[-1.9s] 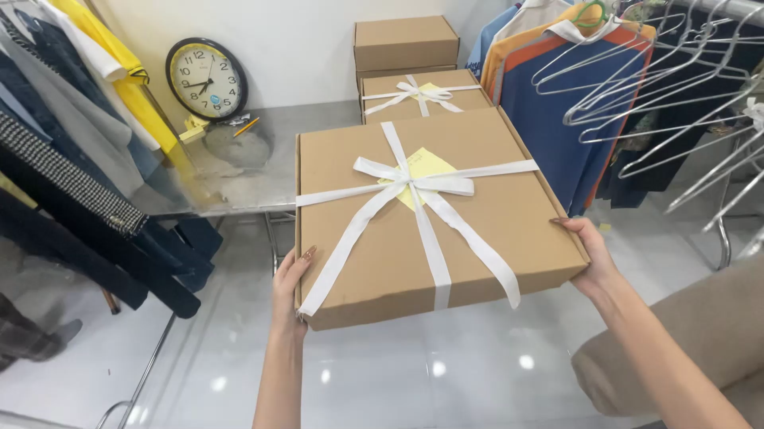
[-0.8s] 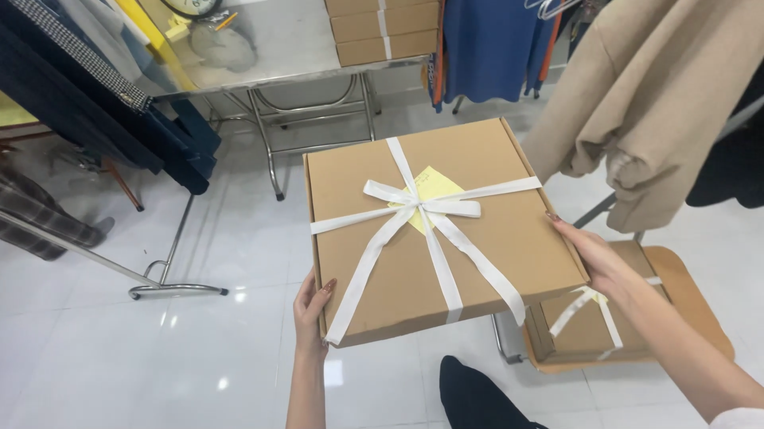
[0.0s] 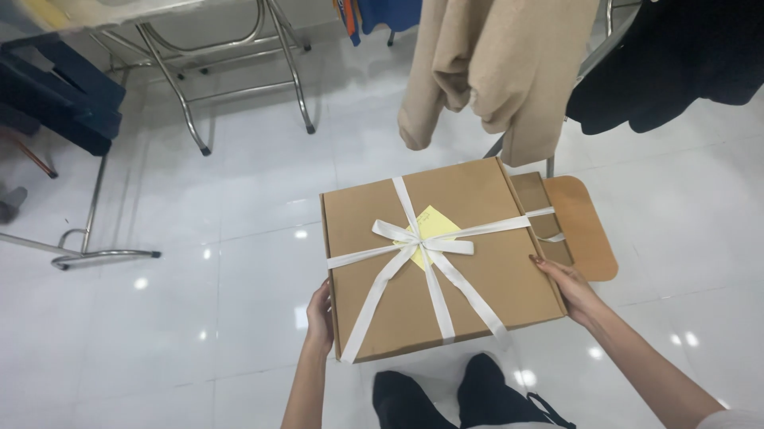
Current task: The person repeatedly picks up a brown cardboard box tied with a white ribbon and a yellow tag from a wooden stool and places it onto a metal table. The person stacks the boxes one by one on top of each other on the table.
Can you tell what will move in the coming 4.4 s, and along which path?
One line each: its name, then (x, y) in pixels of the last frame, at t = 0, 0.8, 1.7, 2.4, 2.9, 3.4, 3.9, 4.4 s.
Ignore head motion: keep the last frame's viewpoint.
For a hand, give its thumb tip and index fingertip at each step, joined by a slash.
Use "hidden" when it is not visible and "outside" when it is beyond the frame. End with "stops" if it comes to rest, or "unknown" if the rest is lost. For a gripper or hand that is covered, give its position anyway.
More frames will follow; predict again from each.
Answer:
brown cardboard box with white ribbon: (437, 257) (508, 278) (507, 233) (507, 231) (507, 238) stops
left hand: (327, 284)/(340, 276) (433, 282)/(423, 289) (440, 249)/(434, 251) (440, 244)/(436, 250) (430, 235)/(418, 227) (338, 238)/(331, 222) (192, 219)/(198, 200) (153, 136)/(172, 141)
right hand: (538, 262)/(529, 258) (596, 285)/(589, 286) (590, 231)/(581, 236) (579, 231)/(581, 241) (625, 220)/(616, 217) (563, 198)/(544, 194) (411, 152)/(401, 155) (357, 89)/(346, 96)

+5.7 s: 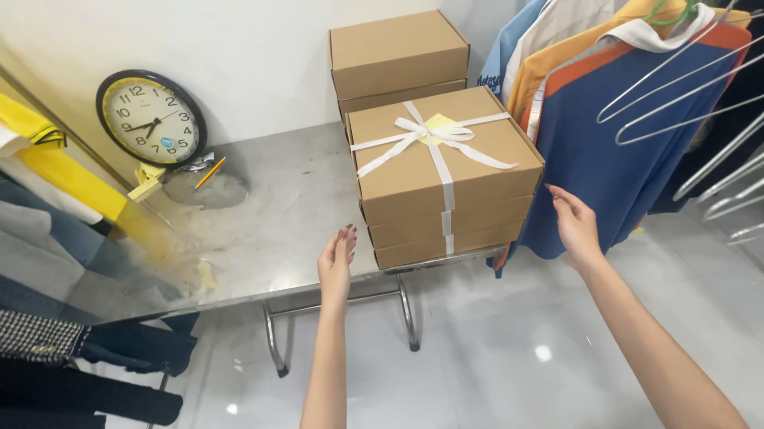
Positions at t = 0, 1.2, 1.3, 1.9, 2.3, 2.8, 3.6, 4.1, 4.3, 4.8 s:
brown cardboard box with white ribbon: (439, 148) (445, 155) (447, 155) (447, 207) (458, 274) (526, 400) outside outside outside outside
left hand: (344, 237)/(349, 228) (368, 162)/(367, 159) (363, 170)/(369, 163) (336, 236)/(344, 225) (326, 305)/(329, 284) outside outside outside unknown
right hand: (555, 198)/(549, 185) (525, 137)/(516, 148) (528, 135)/(518, 142) (552, 189)/(538, 194) (593, 266)/(575, 259) (717, 405)/(675, 373) outside outside outside outside

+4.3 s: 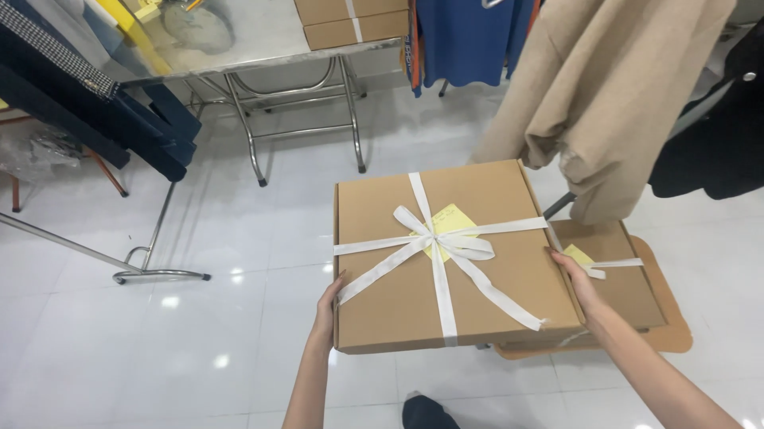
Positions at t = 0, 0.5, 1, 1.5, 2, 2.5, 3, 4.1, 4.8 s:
brown cardboard box with white ribbon: (446, 256) (564, 307) (611, 318) (590, 271) (581, 267) stops
left hand: (351, 271)/(356, 263) (518, 336)/(487, 324) (569, 313)/(532, 322) (527, 277)/(522, 278) (520, 277)/(516, 275) (520, 279)/(515, 276) (513, 281)/(501, 275) (399, 266)/(393, 248) (278, 180)/(285, 171)
right hand: (552, 251)/(543, 249) (685, 303)/(658, 297) (722, 319)/(698, 317) (675, 265)/(658, 270) (668, 266)/(650, 268) (669, 264)/(651, 267) (687, 266)/(675, 273) (609, 213)/(587, 211) (478, 150)/(466, 154)

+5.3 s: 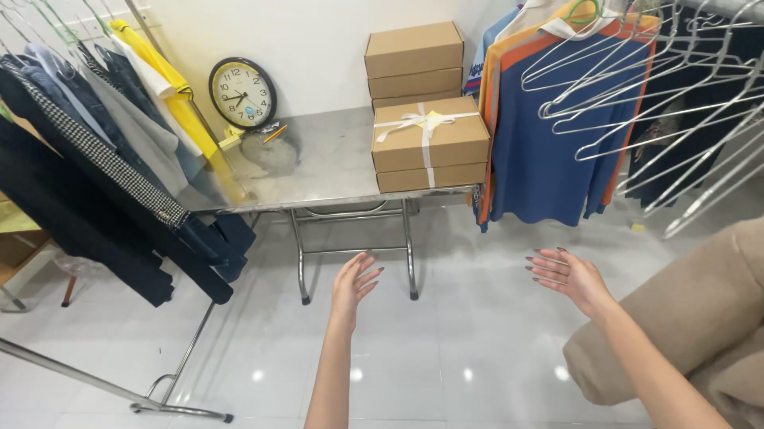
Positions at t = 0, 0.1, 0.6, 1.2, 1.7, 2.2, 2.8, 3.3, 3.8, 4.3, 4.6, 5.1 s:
brown cardboard box with white ribbon: (429, 133) (429, 133) (429, 133) (429, 133) (435, 134) (428, 122) (407, 150) (393, 189) (418, 243) (434, 327) (458, 379) outside
left hand: (358, 263)/(365, 253) (360, 248)/(366, 240) (356, 202)/(362, 197) (358, 164)/(361, 162) (380, 147)/(376, 150) (377, 125)/(379, 134) (336, 164)/(344, 159) (312, 206)/(321, 197) (320, 269)/(323, 257) (315, 374)/(311, 347) outside/(320, 399) outside
right hand: (561, 251)/(541, 252) (554, 237)/(536, 240) (511, 187)/(499, 195) (508, 144)/(507, 143) (494, 135)/(491, 142) (473, 118)/(484, 133) (472, 160)/(470, 161) (470, 199)/(470, 200) (509, 250)/(514, 255) (555, 333)/(550, 327) (607, 382)/(591, 370) outside

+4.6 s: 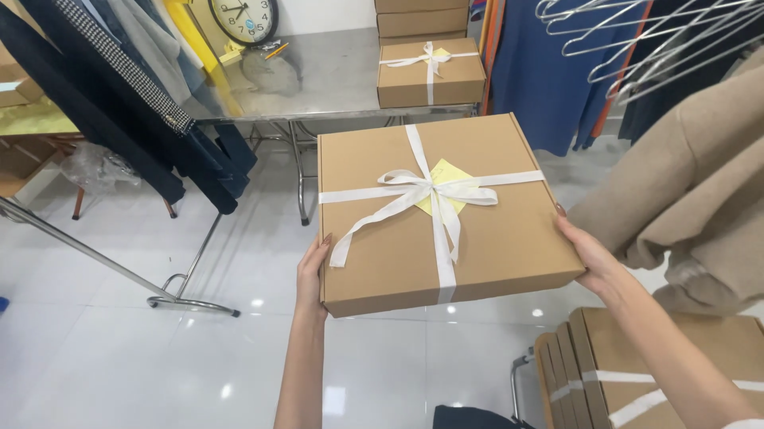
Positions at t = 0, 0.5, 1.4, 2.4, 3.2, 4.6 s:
brown cardboard box with white ribbon: (439, 212) (499, 346) (709, 425) (688, 383) (659, 360) (659, 360)
left hand: (331, 240)/(326, 225) (396, 391)/(379, 358) outside/(629, 424) (686, 408)/(636, 381) (643, 399)/(602, 382) (405, 316)/(407, 293)
right hand: (557, 209)/(548, 213) (645, 388)/(632, 377) outside outside outside (622, 304)/(599, 297)

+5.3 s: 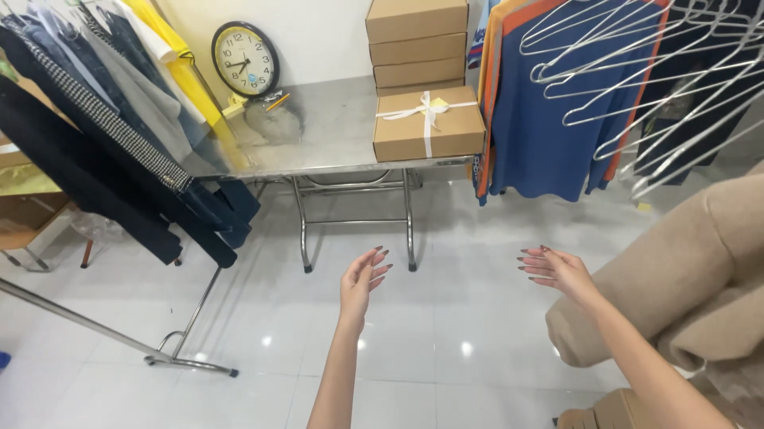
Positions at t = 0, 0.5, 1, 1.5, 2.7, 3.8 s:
brown cardboard box with white ribbon: (429, 122) (429, 122) (429, 122) (429, 122) (438, 120) (403, 171)
left hand: (370, 266)/(376, 250) (367, 204)/(373, 193) (351, 161)/(354, 153) (365, 153)/(365, 149) (384, 124)/(382, 132) (322, 191)/(330, 187)
right hand: (542, 248)/(528, 250) (520, 184)/(510, 192) (485, 147)/(475, 156) (495, 130)/(499, 133) (490, 128)/(498, 136) (479, 180)/(477, 187)

